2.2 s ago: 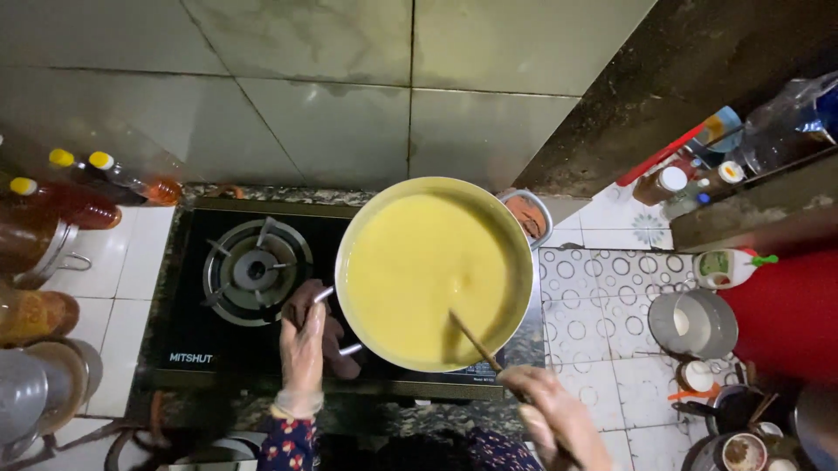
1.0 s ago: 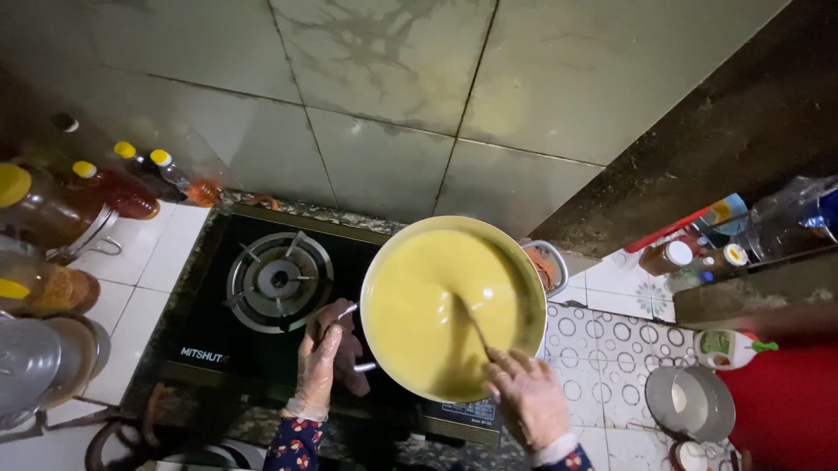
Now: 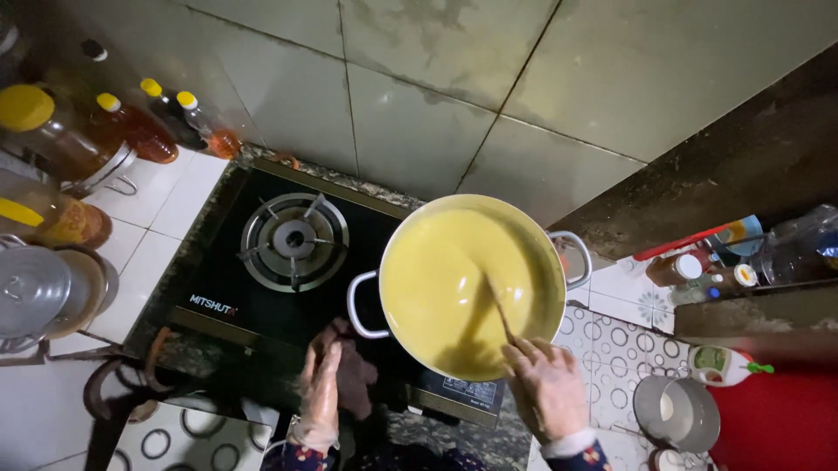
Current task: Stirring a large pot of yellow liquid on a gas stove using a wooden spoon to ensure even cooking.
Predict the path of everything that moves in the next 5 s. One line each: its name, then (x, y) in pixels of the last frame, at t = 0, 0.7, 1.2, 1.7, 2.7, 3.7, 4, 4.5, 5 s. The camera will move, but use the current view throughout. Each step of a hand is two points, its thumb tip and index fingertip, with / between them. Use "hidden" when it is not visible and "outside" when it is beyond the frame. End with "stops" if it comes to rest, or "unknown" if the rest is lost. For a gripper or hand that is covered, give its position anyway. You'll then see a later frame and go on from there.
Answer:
wooden spoon: (505, 324) (480, 325) (475, 379) (514, 340) (513, 376) (445, 332) (511, 320) (453, 329) (433, 355)
dark brown cloth: (351, 372) (351, 406) stops
left hand: (335, 344)/(326, 333) (348, 386)/(329, 375) (355, 399)/(354, 376) (387, 396)/(388, 368) (426, 427)/(431, 396) (353, 455)/(350, 444) (341, 453)/(341, 443) (398, 428)/(400, 404) (429, 392)/(430, 384)
right hand: (501, 369)/(502, 345) (475, 369)/(476, 343) (475, 422)/(473, 396) (514, 390)/(510, 363) (506, 415)/(502, 394) (454, 379)/(450, 349) (513, 368)/(510, 340) (456, 375)/(455, 349) (448, 445)/(442, 405)

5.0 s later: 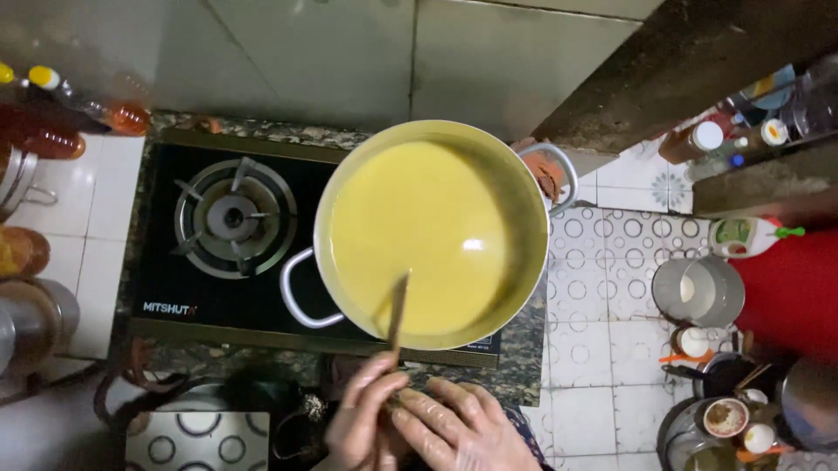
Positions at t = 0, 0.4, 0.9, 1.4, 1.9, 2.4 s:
wooden spoon: (394, 338) (410, 275) (365, 312) (388, 356) (459, 318) (426, 271)
left hand: (399, 375)/(402, 364) (406, 322)/(410, 296) (371, 298)/(381, 323) (403, 379)/(408, 355) (450, 339)/(453, 314) (417, 295)/(414, 273)
right hand: (416, 448)/(402, 406) (480, 438)/(476, 384) (532, 418)/(530, 396) (535, 398)/(550, 400) (567, 410)/(566, 413) (554, 436)/(556, 440)

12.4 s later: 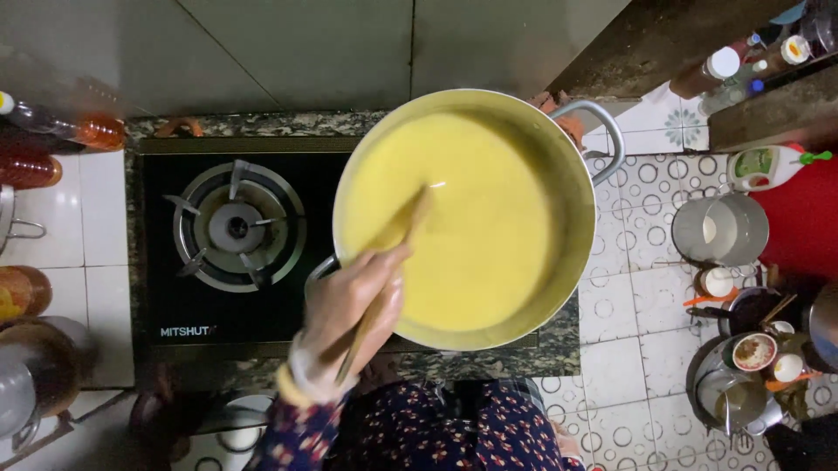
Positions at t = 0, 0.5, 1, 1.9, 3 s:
wooden spoon: (386, 277) (390, 399) (447, 265) (586, 282) (480, 277)
left hand: (398, 292)/(418, 260) (411, 383)/(427, 355) (475, 262)/(468, 244) (601, 373)/(579, 336) (465, 454)/(448, 430)

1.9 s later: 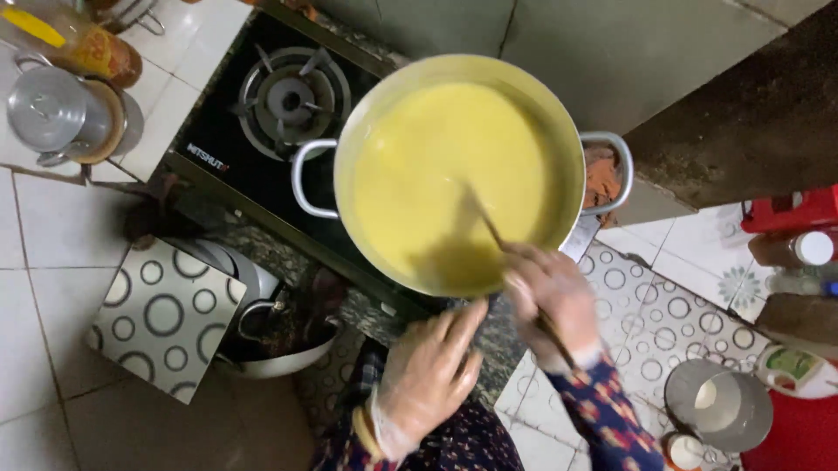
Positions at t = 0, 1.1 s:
wooden spoon: (513, 266) (438, 228)
left hand: (478, 351)/(479, 307) (342, 392)/(343, 367)
right hand: (504, 278)/(496, 259) (441, 272)/(440, 245)

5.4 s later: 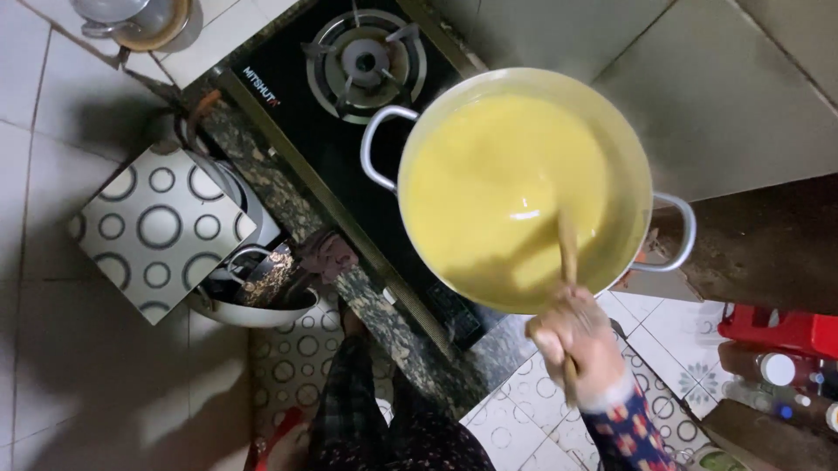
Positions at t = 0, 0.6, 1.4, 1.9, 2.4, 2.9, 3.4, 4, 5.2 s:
wooden spoon: (568, 288) (537, 268) (569, 297) (569, 294) (544, 295) (510, 286) (519, 278) (525, 271) (561, 285)
dark brown cloth: (325, 255) (325, 255) (329, 256) (331, 256) (333, 192) (384, 103) (395, 100) (405, 110) (401, 108)
left hand: (313, 428)/(319, 421) (362, 371)/(367, 362) (341, 185)/(327, 159) (347, 274)/(329, 259) (298, 168)/(329, 157) (374, 97)/(367, 75) (401, 99)/(400, 100) (392, 98)/(401, 100) (391, 110)/(404, 120)
right hand: (548, 322)/(542, 351) (529, 347)/(513, 345) (567, 365)/(566, 399) (558, 385)/(529, 387) (526, 383)/(506, 382) (509, 383)/(496, 379) (512, 364)/(501, 369) (502, 347)/(516, 360) (537, 359)/(519, 360)

